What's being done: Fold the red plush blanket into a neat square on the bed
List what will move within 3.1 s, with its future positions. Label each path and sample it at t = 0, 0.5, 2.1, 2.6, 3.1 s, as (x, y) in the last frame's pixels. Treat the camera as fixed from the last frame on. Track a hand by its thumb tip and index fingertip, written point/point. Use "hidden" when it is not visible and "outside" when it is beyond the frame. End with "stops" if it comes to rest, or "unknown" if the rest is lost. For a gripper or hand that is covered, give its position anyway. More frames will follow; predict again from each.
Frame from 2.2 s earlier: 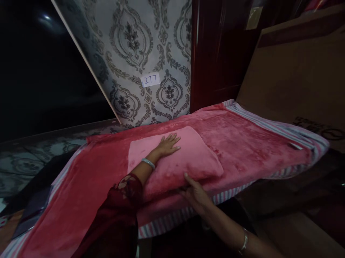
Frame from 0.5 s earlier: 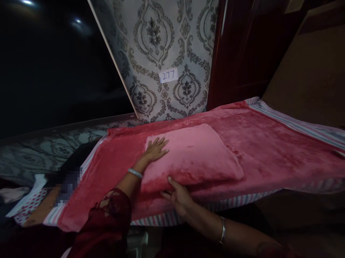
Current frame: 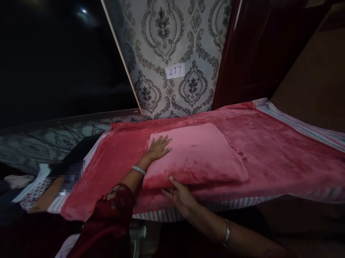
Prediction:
folded pink plush blanket: (195, 156) (195, 158) (185, 158) (183, 157) (184, 155)
left hand: (171, 149)/(171, 139) (163, 152)/(163, 141) (149, 158)/(147, 152) (149, 155)/(147, 149) (154, 146)/(148, 137)
right hand: (170, 177)/(170, 179) (157, 181)/(159, 181) (235, 156)/(232, 146) (227, 150)/(226, 143) (229, 149)/(221, 140)

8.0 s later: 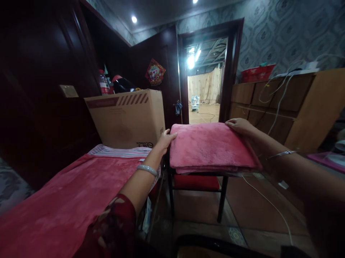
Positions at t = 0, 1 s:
right hand: (224, 124)/(223, 126) outside

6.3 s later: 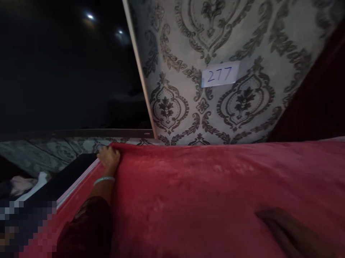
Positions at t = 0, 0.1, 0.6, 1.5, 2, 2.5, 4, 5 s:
large red plush blanket: (216, 199) (210, 203) (280, 224) (239, 188) (240, 188) (231, 188) (232, 201) (252, 220)
left hand: (116, 149)/(113, 149) (128, 148)/(128, 147) (232, 164)/(226, 152) (233, 168)/(228, 156) (230, 169)/(228, 156) (238, 173)/(238, 157) outside unknown
right hand: (270, 224)/(256, 214) (267, 220)/(254, 214) (265, 212)/(251, 206) outside outside outside outside unknown

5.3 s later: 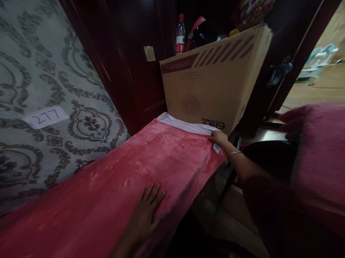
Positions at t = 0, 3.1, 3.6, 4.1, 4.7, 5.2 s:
large red plush blanket: (125, 195) (110, 226) (109, 223) (109, 225) (109, 226) (106, 232)
right hand: (208, 139)/(210, 139) (122, 215)/(122, 209) unknown

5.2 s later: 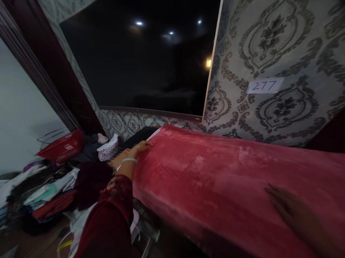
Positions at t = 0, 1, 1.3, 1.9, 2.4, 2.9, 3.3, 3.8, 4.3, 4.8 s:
large red plush blanket: (239, 187) (239, 191) (239, 191) (237, 188) (234, 187) (237, 191) (244, 195) (256, 204) stops
right hand: (274, 198)/(266, 189) (199, 173)/(198, 164) (186, 170)/(189, 158) (190, 163)/(187, 164) (193, 158)/(190, 159) (198, 159)/(193, 161) (207, 166)/(201, 168) (212, 176)/(207, 178) (213, 177)/(207, 178) (212, 174)/(206, 175)

